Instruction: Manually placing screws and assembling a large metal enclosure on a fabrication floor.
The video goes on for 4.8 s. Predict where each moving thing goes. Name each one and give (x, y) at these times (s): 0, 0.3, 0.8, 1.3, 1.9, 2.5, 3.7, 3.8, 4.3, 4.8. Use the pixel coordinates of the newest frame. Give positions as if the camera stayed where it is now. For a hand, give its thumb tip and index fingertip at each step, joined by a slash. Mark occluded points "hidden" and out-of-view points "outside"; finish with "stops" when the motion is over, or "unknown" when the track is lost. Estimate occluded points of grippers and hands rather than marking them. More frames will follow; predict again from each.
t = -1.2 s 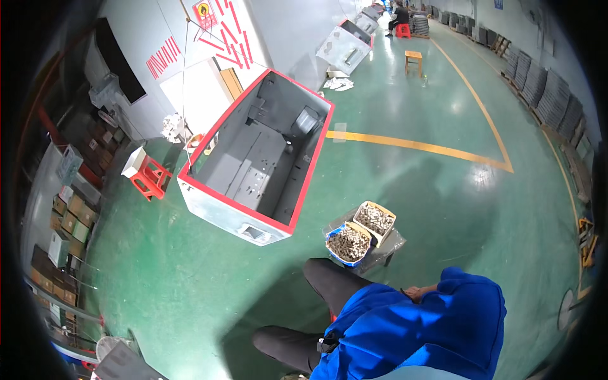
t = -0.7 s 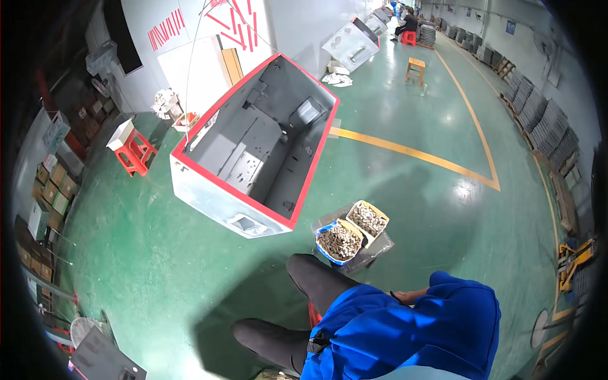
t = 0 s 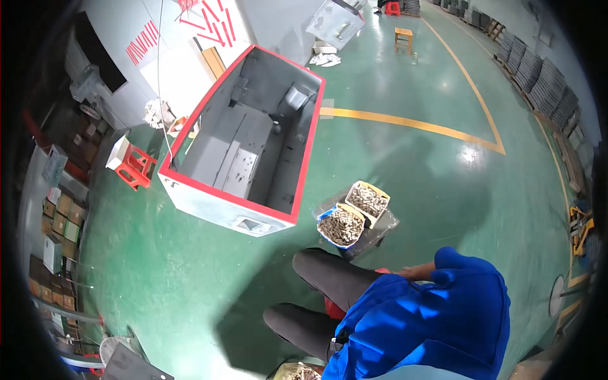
left hand: (329, 340)/(328, 334) (304, 352)/(298, 346) (307, 328)/(297, 323) (313, 330)/(305, 325) (274, 333)/(260, 333) (266, 330)/(262, 334) (262, 326)/(258, 331) (262, 326)/(257, 331) (260, 326)/(255, 330) (257, 328)/(254, 332)

